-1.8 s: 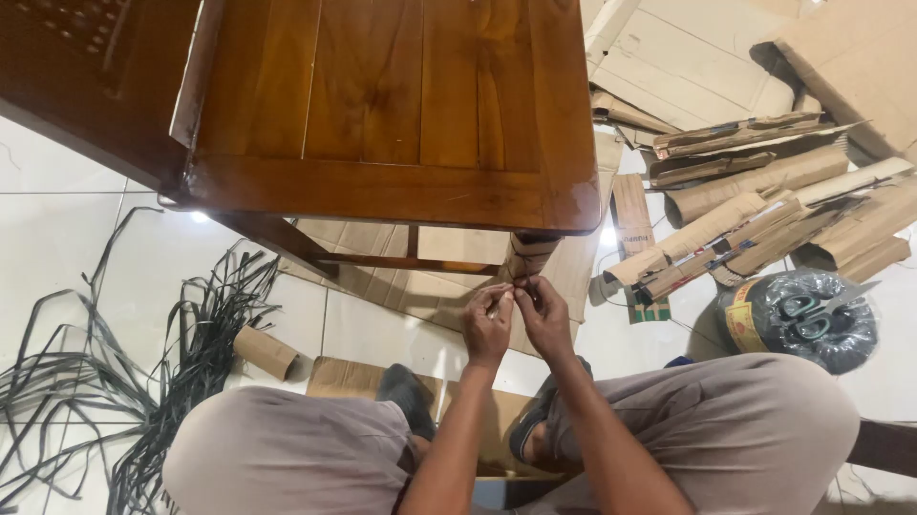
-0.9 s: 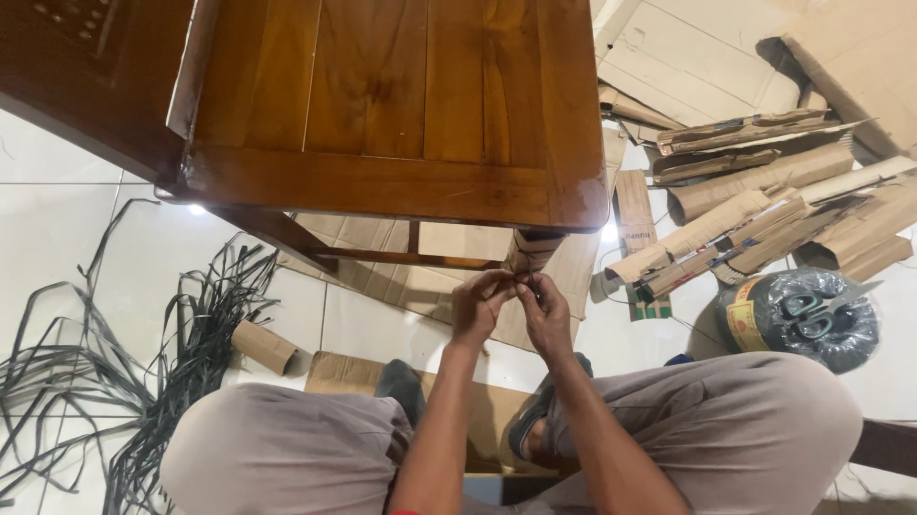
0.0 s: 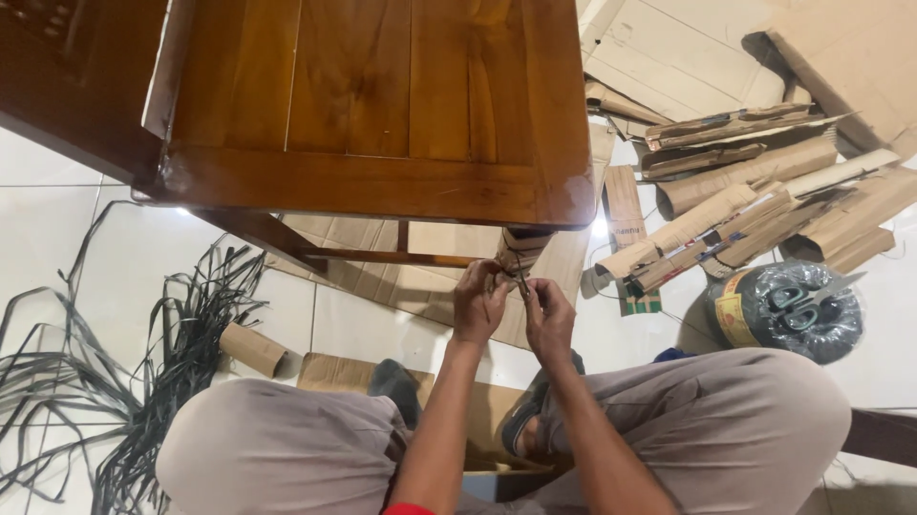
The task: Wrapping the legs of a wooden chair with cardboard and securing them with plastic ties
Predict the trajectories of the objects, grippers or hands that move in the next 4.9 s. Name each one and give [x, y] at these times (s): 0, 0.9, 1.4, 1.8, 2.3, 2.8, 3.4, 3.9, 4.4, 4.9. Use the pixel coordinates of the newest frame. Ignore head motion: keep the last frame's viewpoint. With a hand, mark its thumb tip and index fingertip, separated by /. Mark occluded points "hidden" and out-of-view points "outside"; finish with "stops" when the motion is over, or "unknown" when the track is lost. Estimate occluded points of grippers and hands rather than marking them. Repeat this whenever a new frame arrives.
left hand: [502, 275]/[502, 273] [517, 278]/[513, 276] [516, 277]/[513, 276] [511, 282]/[507, 277] [504, 280]/[501, 277] [509, 284]/[497, 279] [506, 308]/[499, 290] [501, 312]/[490, 293] [493, 318]/[477, 281] [500, 303]/[503, 290]
right hand: [525, 286]/[523, 289] [515, 295]/[515, 304] [510, 304]/[509, 310] [518, 300]/[517, 308] [519, 301]/[517, 312] [520, 303]/[518, 307] [512, 299]/[525, 267] [503, 301]/[514, 267] [504, 288]/[514, 280] [509, 286]/[519, 276]

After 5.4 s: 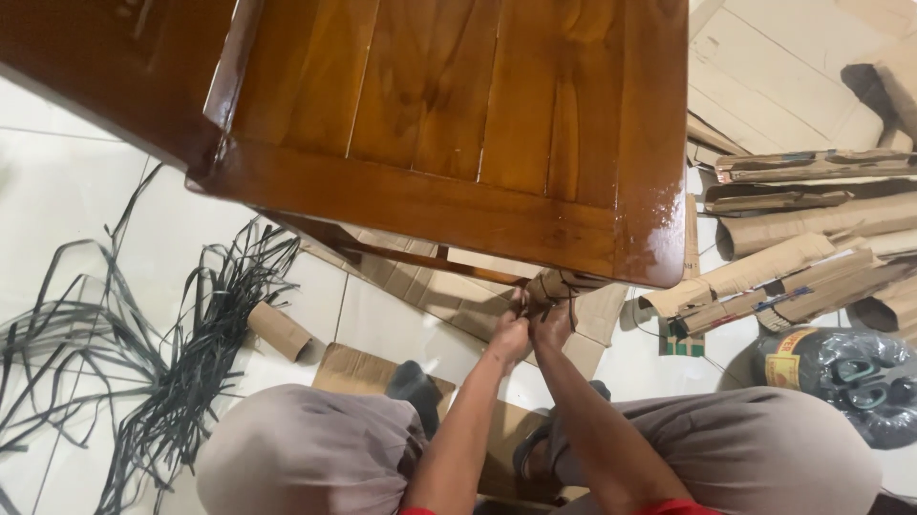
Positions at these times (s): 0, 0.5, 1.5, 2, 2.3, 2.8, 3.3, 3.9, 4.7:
black plastic tie strip: hidden hidden hidden [264, 331] [263, 340] [349, 322] [411, 310] [497, 303] [534, 322]
left hand: [532, 314]/[533, 309] [464, 324]/[464, 310] [262, 318]/[231, 295] [263, 335]/[264, 331] [269, 336]/[273, 340] [344, 316]/[347, 319] [390, 307]/[394, 311] [450, 291]/[453, 299] [524, 313]/[524, 318]
right hand: [536, 292]/[547, 297] [526, 298]/[563, 294] [453, 390]/[458, 339] [451, 387]/[457, 335] [447, 391]/[458, 339] [421, 312]/[421, 312] [436, 310]/[437, 321] [544, 311]/[537, 316] [540, 325]/[540, 330]

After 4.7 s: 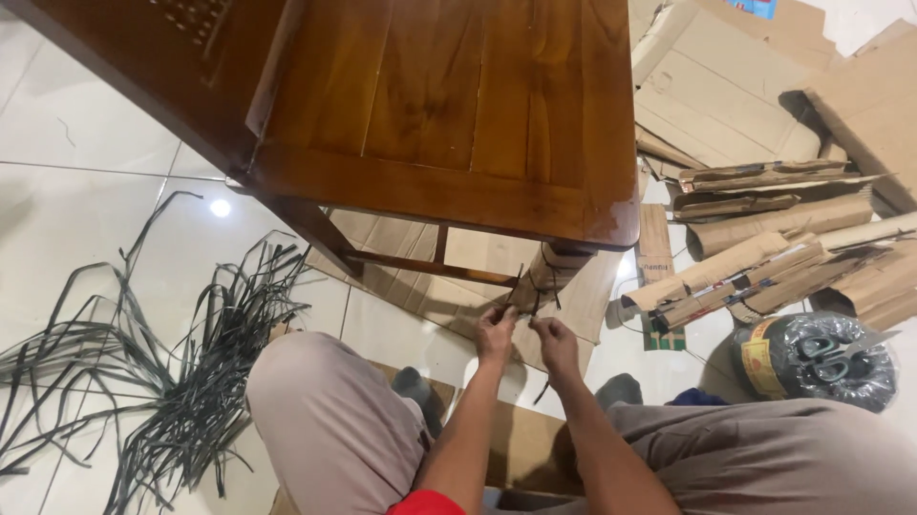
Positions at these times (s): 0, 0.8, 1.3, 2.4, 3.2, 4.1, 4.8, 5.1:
left hand: [516, 307]/[516, 311] [498, 296]/[502, 296] [508, 301]/[509, 299] [512, 304]/[511, 303] [495, 307]/[498, 306] [507, 315]/[513, 313] [526, 306]/[525, 303] [530, 303]/[527, 302]
right hand: [532, 318]/[532, 323] [565, 280]/[560, 272] [562, 274]/[552, 270] [536, 297]/[528, 294] [547, 301]/[544, 309] [552, 299]/[548, 303] [536, 308]/[537, 309] [533, 313]/[532, 315]

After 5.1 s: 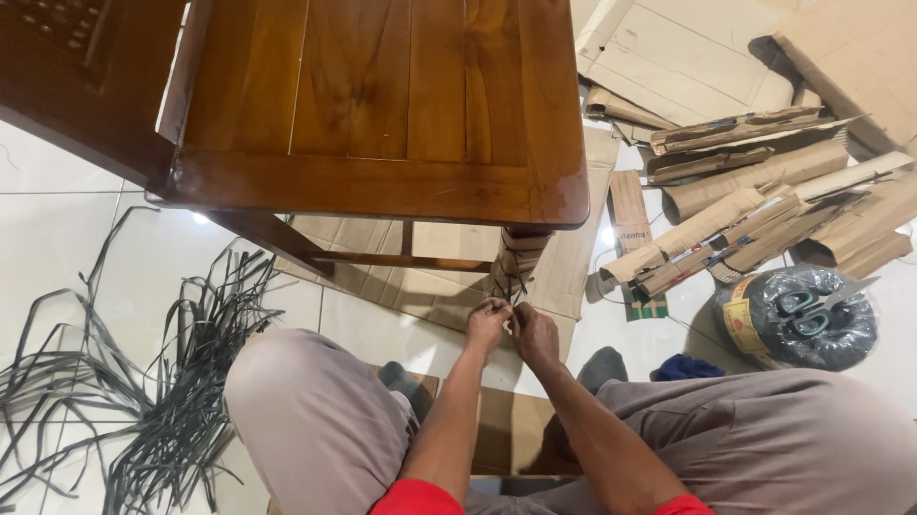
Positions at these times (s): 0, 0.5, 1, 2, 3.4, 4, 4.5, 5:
left hand: [511, 307]/[508, 306] [510, 308]/[506, 308] [507, 311]/[504, 304] [493, 313]/[493, 310] [494, 313]/[497, 308] [497, 300]/[498, 293] stops
right hand: [513, 317]/[513, 319] [509, 319]/[510, 324] [513, 315]/[514, 310] [505, 320]/[511, 313] [508, 311]/[507, 310] [504, 308]/[507, 313] [501, 302]/[504, 300] [501, 306]/[503, 310]

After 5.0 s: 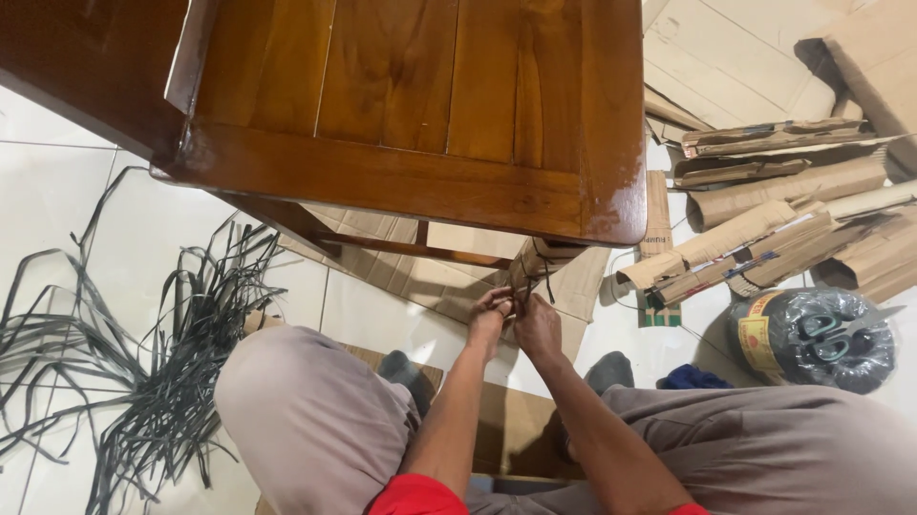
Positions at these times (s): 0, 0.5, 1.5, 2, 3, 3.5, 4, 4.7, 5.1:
left hand: [512, 302]/[512, 287] [509, 303]/[511, 298] [503, 283]/[501, 285] [515, 301]/[507, 311] [511, 287]/[503, 290] [502, 295]/[500, 299] [518, 300]/[518, 303] [513, 307]/[514, 304] [508, 306]/[510, 301]
right hand: [516, 304]/[518, 308] [516, 305]/[515, 307] [522, 301]/[528, 308] [532, 295]/[541, 301] [515, 315]/[522, 317] [526, 306]/[530, 314] [513, 311]/[511, 312] [512, 293]/[519, 301] [516, 294]/[520, 301]

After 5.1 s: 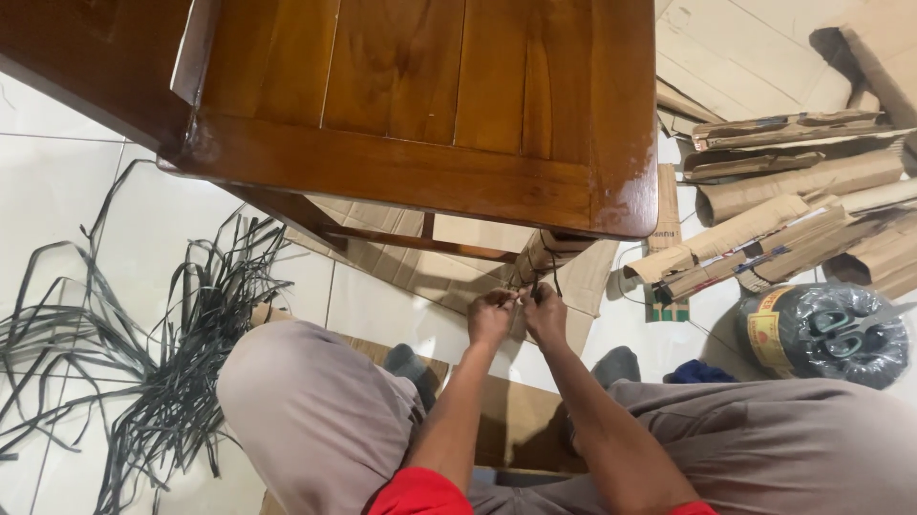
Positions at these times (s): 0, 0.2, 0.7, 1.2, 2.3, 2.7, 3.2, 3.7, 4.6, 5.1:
left hand: [514, 303]/[516, 299] [514, 302]/[515, 297] [516, 291]/[517, 288] [512, 283]/[517, 287] [513, 282]/[515, 285] [517, 293]/[517, 284] stops

